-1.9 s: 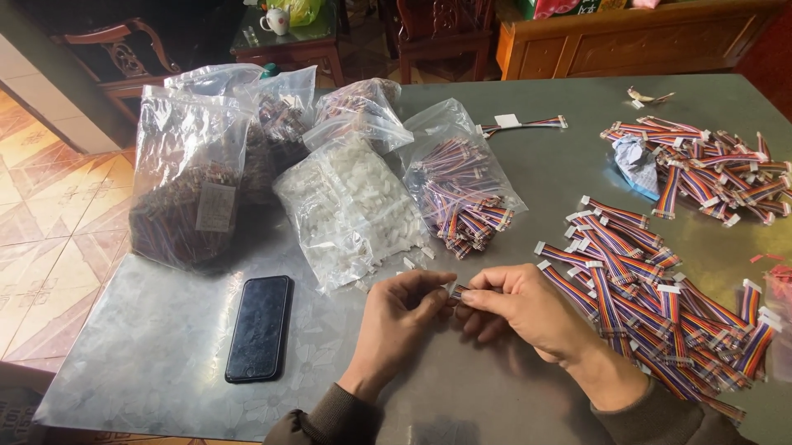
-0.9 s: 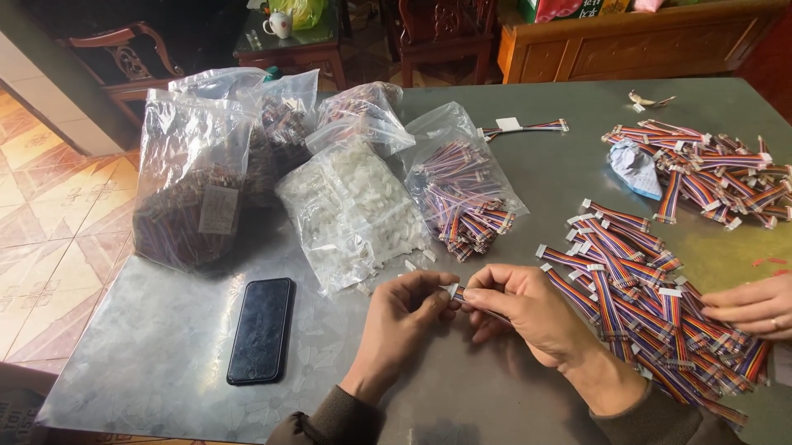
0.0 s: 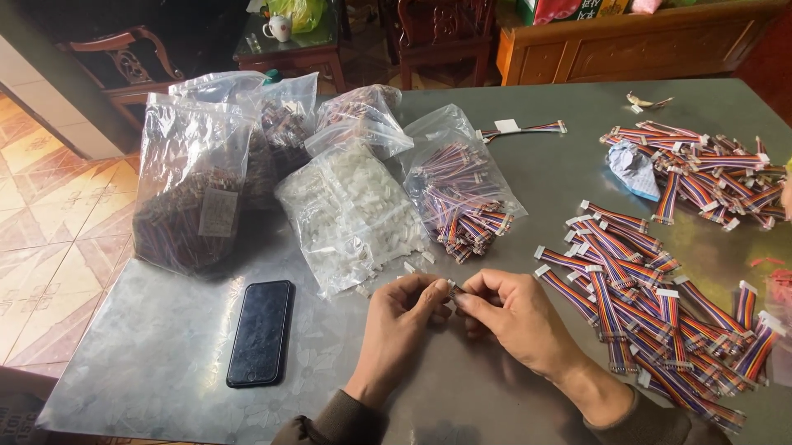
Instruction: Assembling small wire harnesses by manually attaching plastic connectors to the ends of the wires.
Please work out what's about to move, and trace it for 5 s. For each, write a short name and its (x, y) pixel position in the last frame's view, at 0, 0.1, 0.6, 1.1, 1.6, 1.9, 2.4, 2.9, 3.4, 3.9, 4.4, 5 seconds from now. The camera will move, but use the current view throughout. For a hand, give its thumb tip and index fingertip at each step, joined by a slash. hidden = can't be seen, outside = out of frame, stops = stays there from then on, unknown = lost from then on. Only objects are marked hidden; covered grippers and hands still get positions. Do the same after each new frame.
rainbow ribbon cable: (470, 300) (470, 301) (465, 297) (464, 298) (462, 292) (456, 291) (492, 293) (529, 295) (567, 297) stops
white plastic connector: (450, 286) (450, 287) (451, 289) (449, 286) (449, 283) (441, 280) (536, 269) stops
rainbow ribbon cable: hidden hidden hidden hidden hidden hidden hidden (480, 261) (459, 285) (466, 298) (468, 303) (473, 328)
left hand: (445, 282)/(451, 297) (445, 282)/(448, 302) (446, 285)/(448, 307) (441, 281)/(437, 308) (442, 283)/(444, 305) (433, 279)/(436, 301) (432, 276)/(438, 275) (456, 284)/(463, 300) (467, 296)/(470, 304) (477, 315)/(475, 325) (479, 320)/(473, 332) (465, 300)/(462, 293)
right hand: (456, 297)/(461, 312) (454, 300)/(459, 313) (455, 295)/(454, 306) (450, 300)/(455, 309) (446, 295)/(449, 311) (445, 294)/(446, 309) (514, 241)/(521, 240) (495, 275)/(495, 256) (470, 288)/(461, 277) (461, 300)/(464, 310) (463, 303)/(461, 309) (456, 311)/(461, 323)

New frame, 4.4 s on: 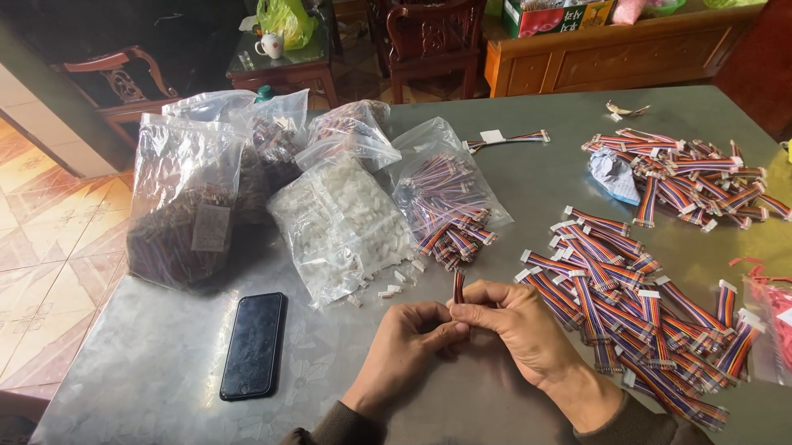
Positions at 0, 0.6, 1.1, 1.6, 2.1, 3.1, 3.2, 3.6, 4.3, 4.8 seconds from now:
rainbow ribbon cable: (457, 309) (462, 333) (474, 341) (471, 310) (480, 304) (467, 307) stops
left hand: (468, 325)/(463, 338) (453, 306)/(451, 300) (454, 310)/(444, 325) (448, 303)/(439, 287) (399, 293)/(401, 289) (433, 291)/(441, 284) (434, 292)/(442, 284) (433, 291)/(443, 285) (441, 295)/(449, 289) (442, 306)/(451, 292)
right hand: (452, 310)/(451, 315) (446, 318)/(451, 329) (452, 327)/(464, 341) (454, 301)/(453, 310) (461, 294)/(465, 306) (454, 304)/(456, 317) (455, 304)/(456, 318) (455, 303)/(456, 317) (455, 305)/(462, 323) (460, 307)/(467, 321)

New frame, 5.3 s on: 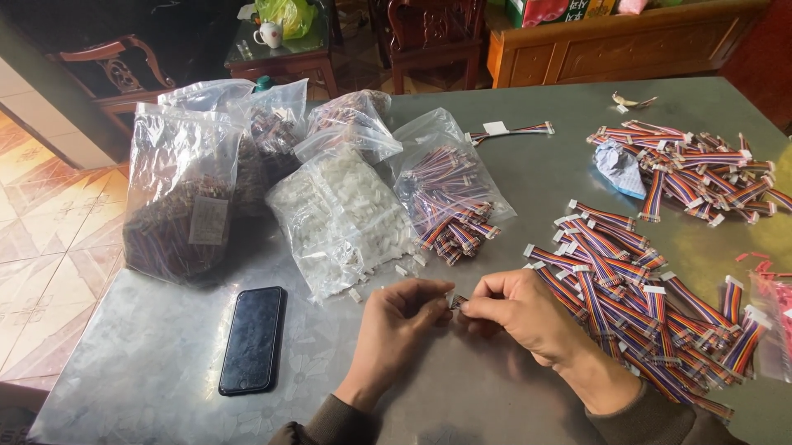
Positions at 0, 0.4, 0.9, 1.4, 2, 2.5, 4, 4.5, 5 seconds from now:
rainbow ribbon cable: (468, 304) (466, 300) (464, 303) (463, 301) (461, 303) (462, 303) (465, 301) (455, 302) (531, 295)
white plastic connector: (449, 299) (446, 297) (448, 299) (445, 297) (443, 300) (446, 300) (442, 288) (435, 288) (500, 284)
left hand: (446, 302)/(454, 289) (439, 302)/(449, 292) (445, 300)/(455, 292) (438, 298)/(450, 288) (440, 298)/(448, 290) (440, 300)/(452, 292) (436, 285)/(435, 306) (428, 281)/(427, 303) (421, 276)/(423, 285)
right hand: (462, 306)/(472, 320) (461, 301)/(464, 309) (456, 298)/(462, 314) (456, 307)/(460, 318) (455, 302)/(457, 315) (455, 306)/(453, 309) (443, 303)/(447, 314) (442, 301)/(455, 323) (510, 283)/(517, 288)

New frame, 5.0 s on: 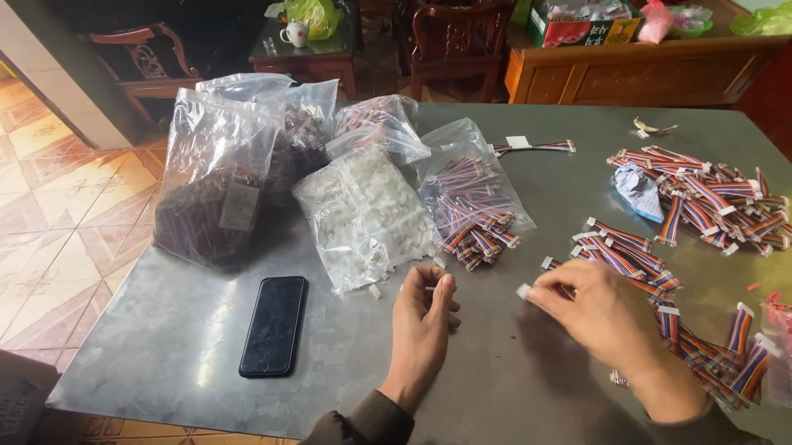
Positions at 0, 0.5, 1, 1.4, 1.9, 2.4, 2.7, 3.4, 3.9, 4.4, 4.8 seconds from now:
rainbow ribbon cable: (554, 304) (567, 305) (580, 307) stops
white plastic connector: (523, 292) (536, 285) (550, 277) stops
rainbow ribbon cable: hidden (459, 250) (469, 294) (484, 301) (487, 298) (492, 302) (482, 319) (480, 332) (480, 331) (486, 337) (489, 305)
left hand: (448, 277)/(449, 287) (432, 265)/(458, 282) (479, 310)/(480, 319) (490, 314)/(494, 329) (486, 315)/(491, 329) (490, 328)/(483, 347) (483, 299)/(477, 300) (479, 303)/(467, 306) (474, 302)/(467, 305) (477, 302)/(468, 309) (467, 289)/(452, 303)
right hand: (532, 291)/(538, 297) (455, 267)/(450, 263) (477, 300)/(467, 295) (477, 309)/(483, 312) (480, 302)/(478, 304) (486, 292)/(485, 293) (473, 304)/(476, 322) (465, 314)/(472, 329) (464, 318)/(476, 330) (466, 321)/(480, 334) (467, 300)/(464, 305)

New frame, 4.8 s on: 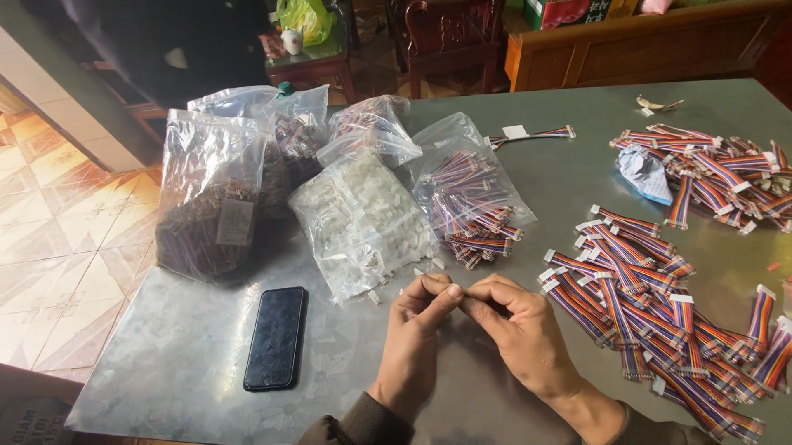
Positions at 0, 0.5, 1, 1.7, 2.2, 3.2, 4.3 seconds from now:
white plastic connector: hidden hidden (430, 276) (451, 285) (454, 289) (464, 296) (463, 299)
left hand: (458, 290)/(444, 306) (418, 277)/(423, 263) (430, 281)/(433, 274) (445, 284)/(454, 278) (450, 285)/(461, 279) (458, 304)/(468, 286) (457, 301)/(468, 289)
right hand: (460, 302)/(458, 307) (473, 290)/(473, 305) (474, 291)/(483, 310) (473, 295)/(470, 307) (470, 298)/(465, 309) (476, 304)/(479, 320) (470, 305)/(481, 321)

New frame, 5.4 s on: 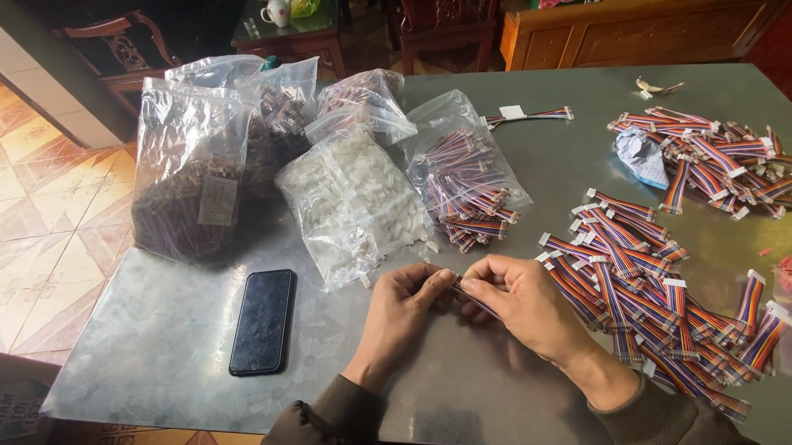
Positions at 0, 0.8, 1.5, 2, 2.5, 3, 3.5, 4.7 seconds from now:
rainbow ribbon cable: hidden hidden hidden hidden (477, 227) (459, 250) (468, 262) (472, 306)
left hand: (450, 273)/(456, 290) (451, 269)/(447, 295) (448, 267)/(443, 296) (443, 264)/(447, 290) (451, 269)/(453, 281) (471, 283)/(463, 280) (469, 290)/(475, 292) (460, 276)/(457, 278)
right hand: (463, 282)/(462, 293) (458, 286)/(462, 300) (458, 284)/(459, 298) (456, 293)/(471, 314) (498, 243)/(494, 222) (469, 267)/(468, 274) (459, 277)/(461, 281) (456, 287)/(456, 296)

